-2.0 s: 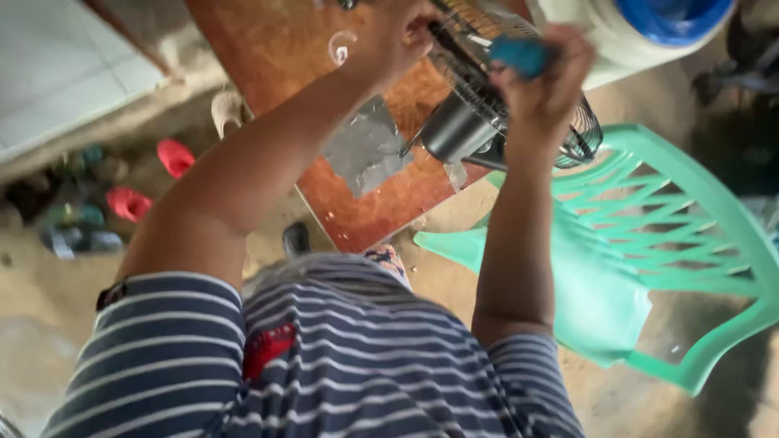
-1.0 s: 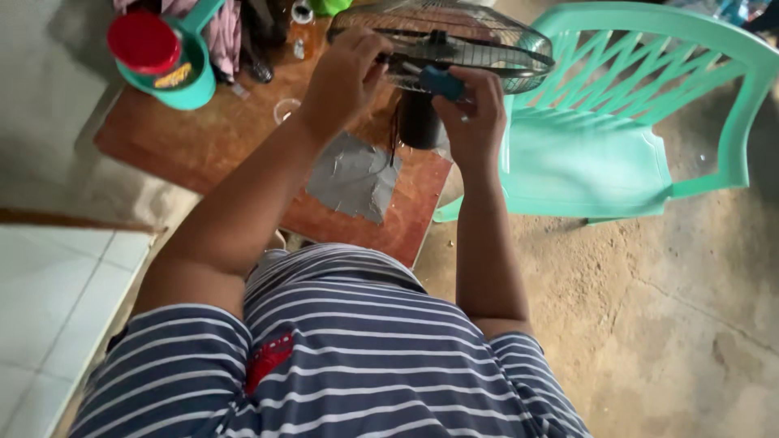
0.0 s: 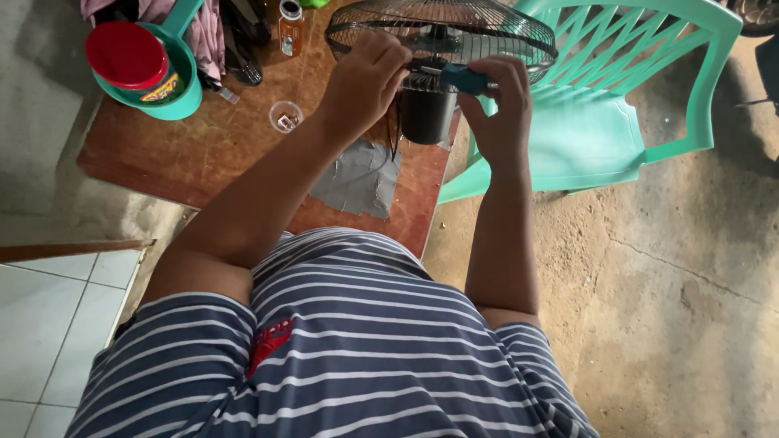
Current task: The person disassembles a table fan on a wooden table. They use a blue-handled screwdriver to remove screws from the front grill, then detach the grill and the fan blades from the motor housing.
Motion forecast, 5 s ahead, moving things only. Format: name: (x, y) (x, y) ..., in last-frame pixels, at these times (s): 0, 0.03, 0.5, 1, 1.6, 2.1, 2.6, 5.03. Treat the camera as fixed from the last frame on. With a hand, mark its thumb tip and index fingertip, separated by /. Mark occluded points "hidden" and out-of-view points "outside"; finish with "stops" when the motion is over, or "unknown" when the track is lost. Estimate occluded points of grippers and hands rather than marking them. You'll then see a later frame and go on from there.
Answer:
blue-handled screwdriver: (460, 78) (460, 78) (458, 74) (479, 89) hidden hidden hidden hidden
black fan body with rear grill: (426, 107) (426, 108) (425, 111) (423, 119) (420, 123) (421, 126) (423, 132) (423, 141)
wire front grill: (443, 19) (443, 19) (439, 20) (437, 22) (436, 24) (414, 21) (394, 17) hidden
black grill rim ring: (443, 43) (443, 43) (439, 46) (441, 68) (437, 30) hidden hidden hidden
gray five-blade fan propeller: (438, 35) (439, 35) (436, 39) (435, 53) (436, 60) (445, 64) (447, 72) (405, 123)
small black blade cap nut: hidden hidden hidden hidden hidden (443, 46) (443, 53) (395, 120)
left hand: (406, 71)/(403, 58) (407, 72)/(403, 59) (406, 74)/(402, 63) (404, 70)/(406, 54) (393, 33)/(393, 24) unknown
right hand: (461, 92)/(472, 66) (461, 93)/(472, 65) (466, 74)/(482, 54) (508, 77)/(496, 70) (447, 115)/(444, 84) (441, 123)/(433, 93) (429, 142)/(438, 99) (422, 217)/(421, 212)

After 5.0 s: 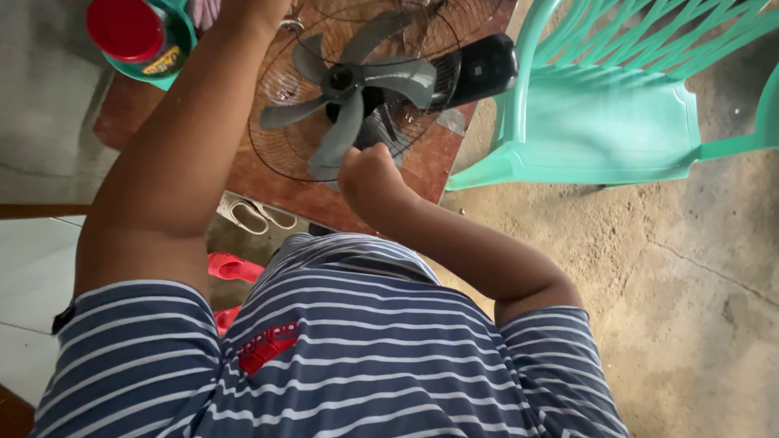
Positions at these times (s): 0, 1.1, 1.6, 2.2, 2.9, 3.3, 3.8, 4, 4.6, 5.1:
blue-handled screwdriver: hidden (461, 24) (464, 150) (522, 152) (547, 134) (555, 51) outside outside (449, 8) (351, 7)
black fan body with rear grill: (371, 107) (349, 97) stops
black grill rim ring: hidden hidden (598, 173) (470, 11) outside outside outside outside outside outside
gray five-blade fan propeller: (342, 80) (331, 55) stops
small black blade cap nut: (341, 78) (313, 48) stops
right hand: (366, 190)/(367, 185) outside (421, 116)/(420, 88) (488, 121)/(473, 108) (536, 84)/(533, 71) (576, 16)/(573, 5) outside outside outside (375, 15)/outside

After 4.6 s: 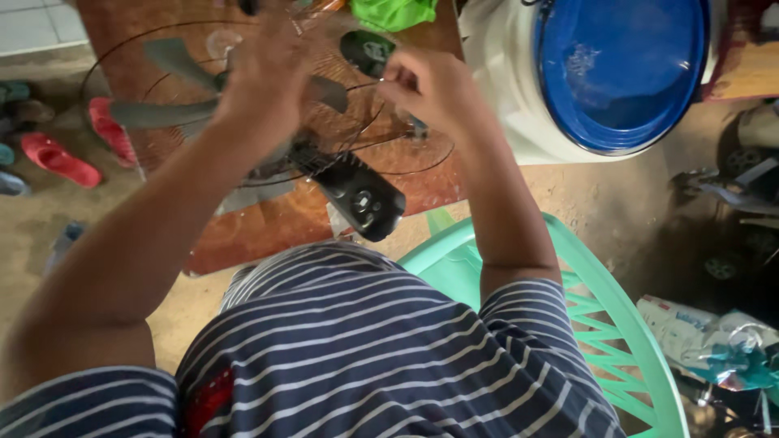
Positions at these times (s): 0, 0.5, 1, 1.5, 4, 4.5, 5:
blue-handled screwdriver: (416, 123) (340, 61) (272, 110) (283, 115) hidden hidden hidden
wire front grill: (369, 56) (369, 56) (373, 50) (584, 31) stops
gray five-blade fan propeller: (226, 88) (226, 88) (226, 88) (226, 88) (207, 92) (226, 87) (227, 86)
left hand: (310, 90)/(310, 44) (317, 78)/(309, 85) (282, 119)/(254, 106) (288, 127)/(261, 107) (185, 120)/(158, 94) (212, 121)/(197, 96) (212, 125)/(200, 101)
right hand: (389, 84)/(400, 71) (348, 83)/(358, 39) (407, 135)/(391, 97) (628, 70)/(656, 45) (379, 69)/(386, 54) (213, 67)/(223, 47) (214, 67)/(215, 53)

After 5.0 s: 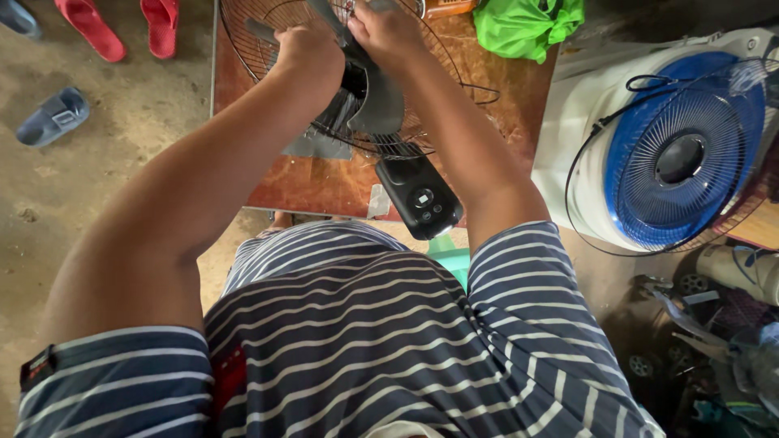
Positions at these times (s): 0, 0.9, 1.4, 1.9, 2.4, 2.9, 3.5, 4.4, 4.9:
left hand: (322, 80)/(319, 49) (329, 83)/(328, 55) (330, 84)/(328, 55) (329, 86)/(324, 62) (330, 95)/(324, 68) (351, 98)/(342, 76) (340, 100)/(340, 69) stops
right hand: (349, 23)/(355, 7) (349, 28)/(374, 27) (352, 36)/(369, 22) (352, 36)/(367, 20) (348, 41)/(370, 33) (349, 43)/(365, 35) (336, 40)/(350, 22) (339, 36)/(357, 14) (342, 38)/(357, 22)

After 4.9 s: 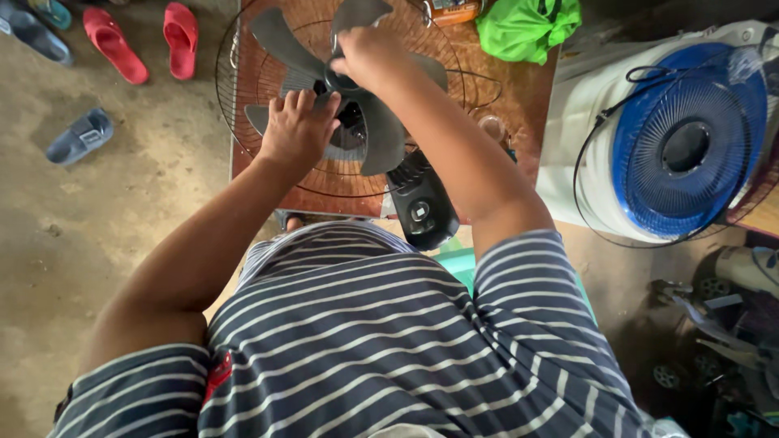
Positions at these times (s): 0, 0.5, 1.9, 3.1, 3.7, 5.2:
small black blade cap nut: (342, 67) (336, 71) (333, 73) (348, 73) hidden (475, 146)
left hand: (335, 129)/(335, 100) (333, 132)/(333, 103) (331, 133)/(330, 104) (335, 135)/(335, 105) (333, 135)/(334, 104) (345, 160)/(339, 144)
right hand: (334, 71)/(347, 55) (334, 74)/(342, 56) (331, 80)/(336, 58) (352, 83)/(350, 60) (489, 45)/(503, 35) (347, 104)/(327, 55)

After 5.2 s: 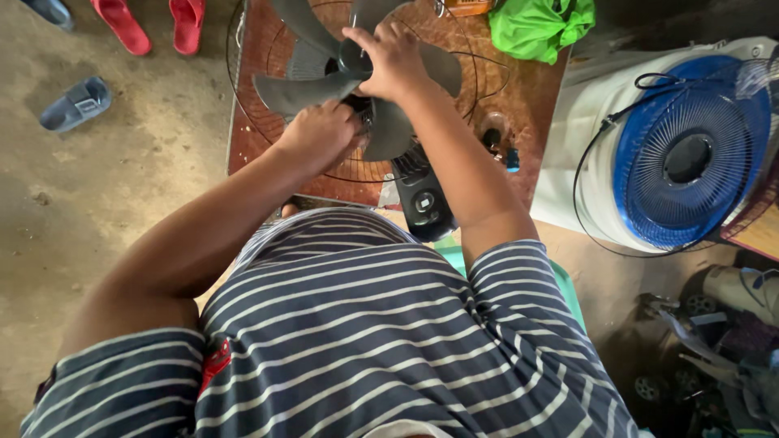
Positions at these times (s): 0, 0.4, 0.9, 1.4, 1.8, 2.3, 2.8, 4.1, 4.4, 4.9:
gray five-blade fan propeller: (355, 58) (357, 60) (355, 64) (356, 60) (355, 60) (353, 63) (365, 59) (351, 73) (350, 73) (356, 80)
left hand: (356, 144)/(351, 126) (369, 162)/(363, 107) (373, 155)/(371, 100) (360, 156)/(368, 102) (351, 137)/(360, 96) (356, 119)/(361, 93) (351, 127)/(362, 99) (361, 145)/(369, 111) (364, 135)/(365, 98) (375, 163)/(374, 109)
right hand: (361, 87)/(346, 33) (363, 91)/(344, 34) (364, 94)/(342, 39) (361, 97)/(352, 31) (360, 95)/(348, 28) (358, 96)/(349, 39) (361, 96)/(365, 41) (372, 104)/(336, 53) (369, 113)/(327, 39) (372, 103)/(348, 44)

